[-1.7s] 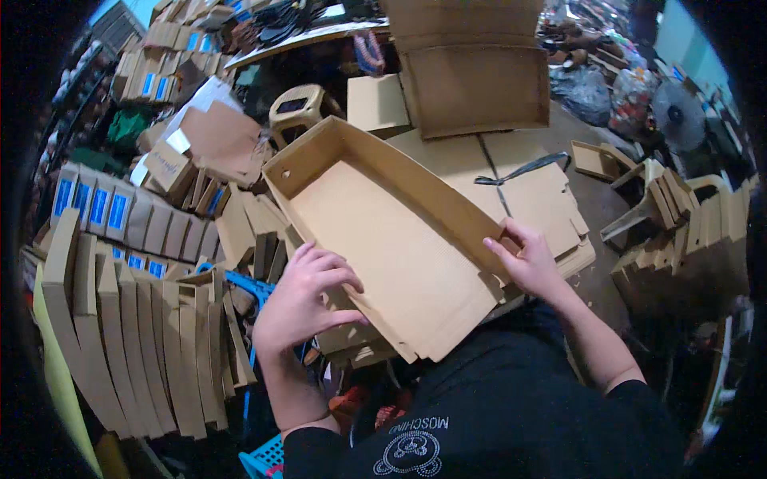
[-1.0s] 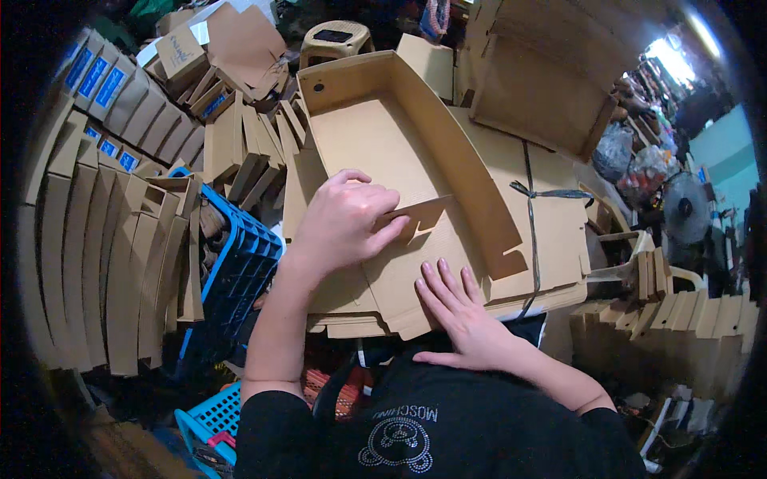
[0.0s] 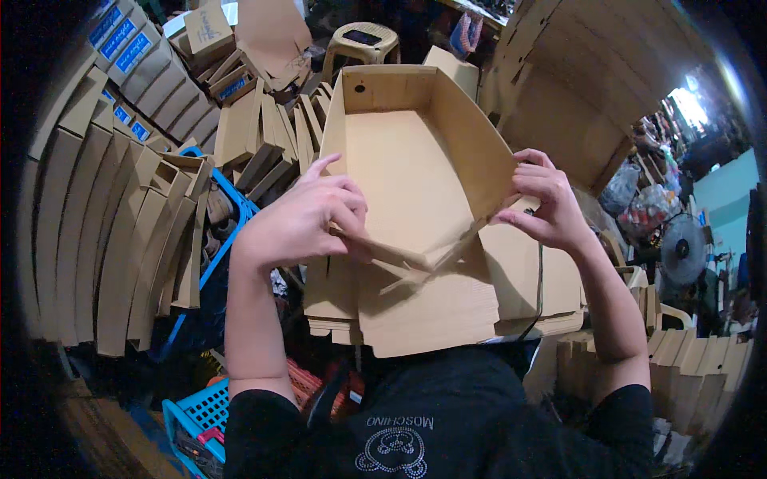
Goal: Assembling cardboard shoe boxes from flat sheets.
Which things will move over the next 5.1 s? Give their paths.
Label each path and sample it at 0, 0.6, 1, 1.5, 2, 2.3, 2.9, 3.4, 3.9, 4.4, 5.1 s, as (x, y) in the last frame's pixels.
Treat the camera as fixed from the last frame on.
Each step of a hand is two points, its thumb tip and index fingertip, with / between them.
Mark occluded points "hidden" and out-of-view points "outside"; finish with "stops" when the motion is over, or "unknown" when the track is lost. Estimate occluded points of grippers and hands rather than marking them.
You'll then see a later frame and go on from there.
brown cardboard shoe box base: (410, 192) (396, 179) (397, 177) (401, 163) (415, 163) (418, 164) (418, 168) (419, 167) (420, 168) (425, 167) (438, 171)
left hand: (338, 253)/(367, 248) (362, 161)/(345, 162) (362, 154)/(346, 161) (391, 181)/(353, 180) (390, 198)/(379, 190) (388, 198)/(380, 184) (383, 215)/(377, 192) (376, 221)/(384, 194) (370, 220)/(386, 200) (380, 220)/(389, 197) (459, 220)/(467, 204)
right hand: (491, 221)/(510, 202) (453, 227)/(476, 219) (449, 229)/(470, 227) (442, 236)/(462, 230) (469, 204)/(477, 199) (472, 212)/(473, 192) (464, 230)/(468, 200) (463, 236)/(465, 187) (464, 224)/(467, 181) (464, 245)/(467, 189) (455, 290)/(466, 260)

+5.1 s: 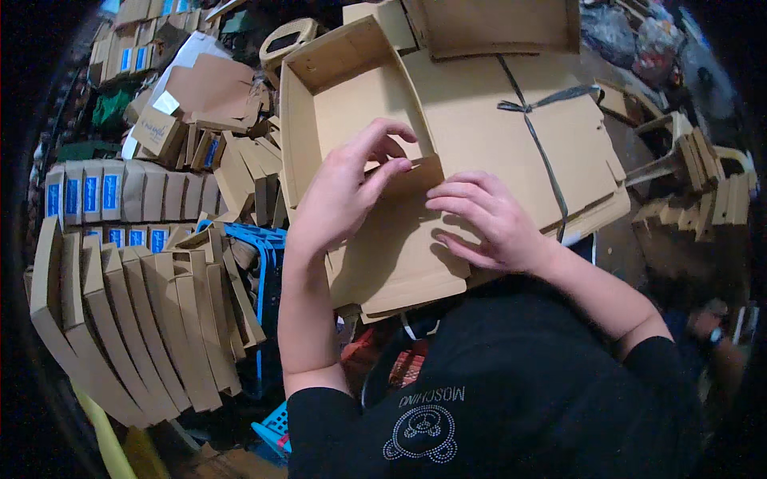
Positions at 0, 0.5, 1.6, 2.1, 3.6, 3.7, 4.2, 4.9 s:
brown cardboard shoe box base: (357, 132) (364, 128) (355, 133) (369, 129) (365, 135) (367, 133) (365, 129) (376, 132)
left hand: (407, 163)/(410, 142) (404, 166)/(406, 143) (321, 220)/(320, 183) (328, 216)/(326, 191) (313, 218)/(295, 204) (328, 228)/(312, 206) (330, 218)/(330, 212) (381, 314)/(373, 181)
right hand: (449, 232)/(436, 199) (438, 231)/(413, 197) (459, 178)/(464, 173) (483, 169)/(467, 153) (495, 296)/(454, 236) (492, 291)/(454, 241) (487, 268)/(469, 235) (488, 211)/(499, 148)

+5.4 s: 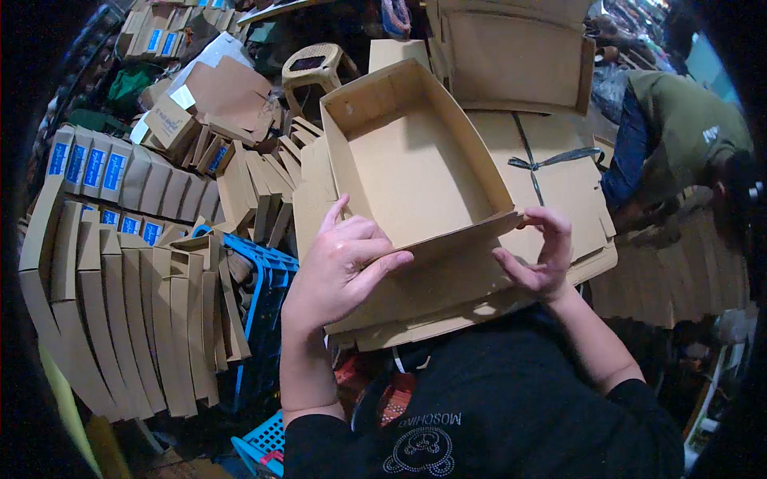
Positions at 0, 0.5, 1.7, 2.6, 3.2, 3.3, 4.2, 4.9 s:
brown cardboard shoe box base: (410, 174) (418, 173) (302, 61) (437, 195) (407, 221) (404, 221) (394, 226) (394, 226)
left hand: (404, 258)/(391, 260) (390, 251)/(372, 258) (257, 212)/(284, 189) (302, 188)/(302, 164) (264, 184)/(273, 177) (271, 184)/(268, 171) (270, 187)/(256, 173) (262, 187)/(258, 177)
right hand: (496, 247)/(531, 207) (483, 185)/(475, 179) (339, 240)/(426, 116) (606, 234)/(579, 97) (522, 318)/(572, 84) (502, 330)/(566, 94) (484, 336)/(558, 94) (490, 350)/(559, 104)

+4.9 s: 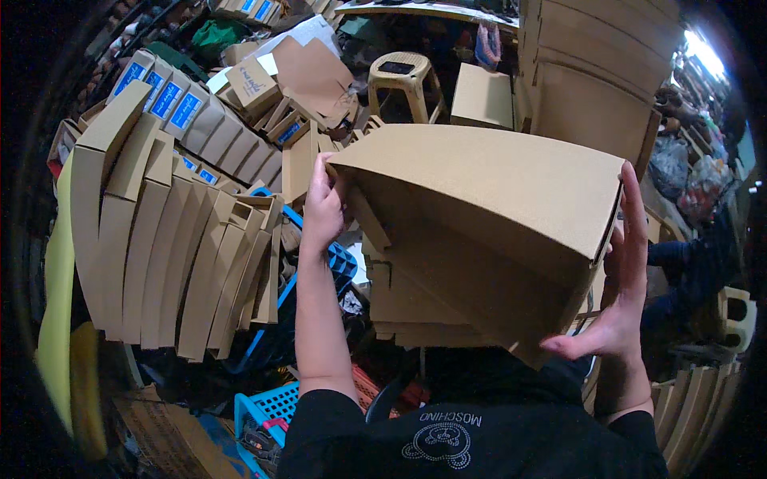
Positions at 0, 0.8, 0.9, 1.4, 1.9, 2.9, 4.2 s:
brown cardboard shoe box base: (476, 234) (478, 233) (479, 232) (481, 232) (478, 237) (482, 239) (506, 228)
left hand: (349, 168)/(346, 157) (343, 165)/(350, 149) (334, 166)/(342, 149) (349, 165)/(343, 150) (345, 169)/(342, 155) (351, 169)/(348, 156) (387, 217)/(373, 157)

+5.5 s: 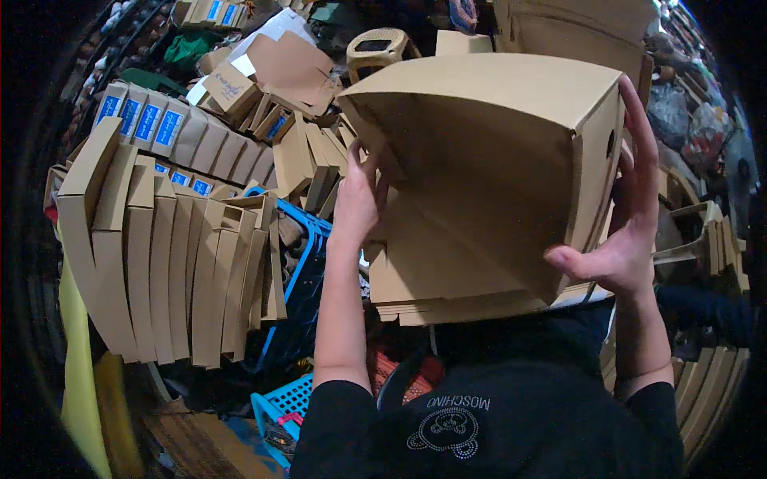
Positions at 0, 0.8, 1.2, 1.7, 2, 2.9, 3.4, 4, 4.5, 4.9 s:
brown cardboard shoe box base: (479, 180) (469, 185) (470, 186) (463, 187) (462, 185) (464, 183) (464, 186) (462, 185) (483, 178) (512, 206)
left hand: (383, 173)/(377, 139) (386, 173)/(362, 155) (383, 171)/(360, 152) (381, 163)/(364, 160) (376, 164)/(366, 157) (379, 165)/(363, 157) (379, 170)/(364, 157) (377, 167)/(361, 158) (372, 160)/(364, 161) (404, 199)/(386, 218)
right hand: (549, 259)/(633, 86) (517, 267)/(618, 108) (519, 265)/(620, 107) (512, 277)/(612, 117) (512, 273)/(613, 113) (515, 272)/(606, 119) (515, 276)/(603, 125) (519, 278)/(605, 128) (580, 222)/(621, 106) (620, 185)/(605, 175)

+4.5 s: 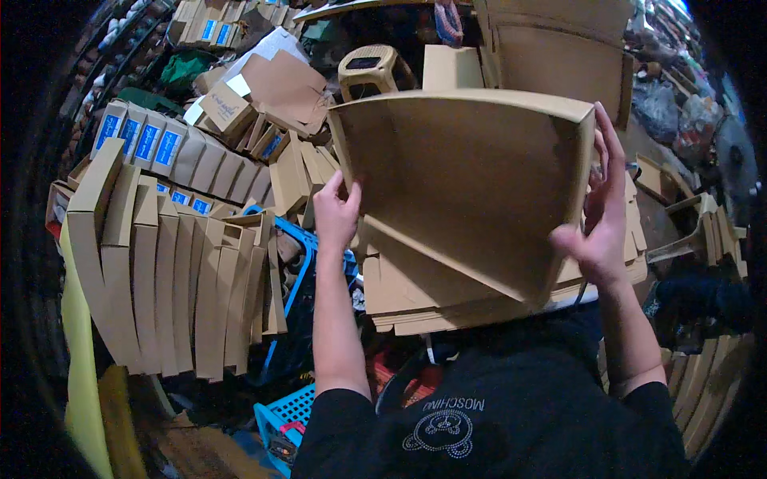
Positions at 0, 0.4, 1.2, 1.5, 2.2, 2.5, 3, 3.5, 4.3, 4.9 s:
brown cardboard shoe box base: (465, 192) (498, 216) (494, 216) (492, 227) (492, 223) (498, 224) (488, 220) (511, 236) (517, 234) (521, 255)
brown cardboard shoe box lid: (561, 66) (561, 66) (561, 66) (561, 66) (561, 66) (561, 66) (561, 66) (561, 66) (564, 77) (548, 186)
left hand: (360, 178)/(353, 179) (391, 215)/(376, 234) (394, 180)/(383, 158) (397, 200)/(394, 171) (389, 214)/(383, 167) (398, 215)/(384, 162) (384, 215)/(382, 169) (410, 208)/(407, 174) (419, 203)/(408, 162) (382, 182)/(405, 153)
right hand: (557, 229)/(598, 108) (607, 187)/(592, 178) (609, 184)/(592, 157) (597, 179)/(579, 148) (582, 184)/(578, 164) (584, 183)/(601, 207) (576, 177)/(585, 196) (617, 183)/(600, 182) (632, 100)/(634, 94) (630, 192)/(627, 170)

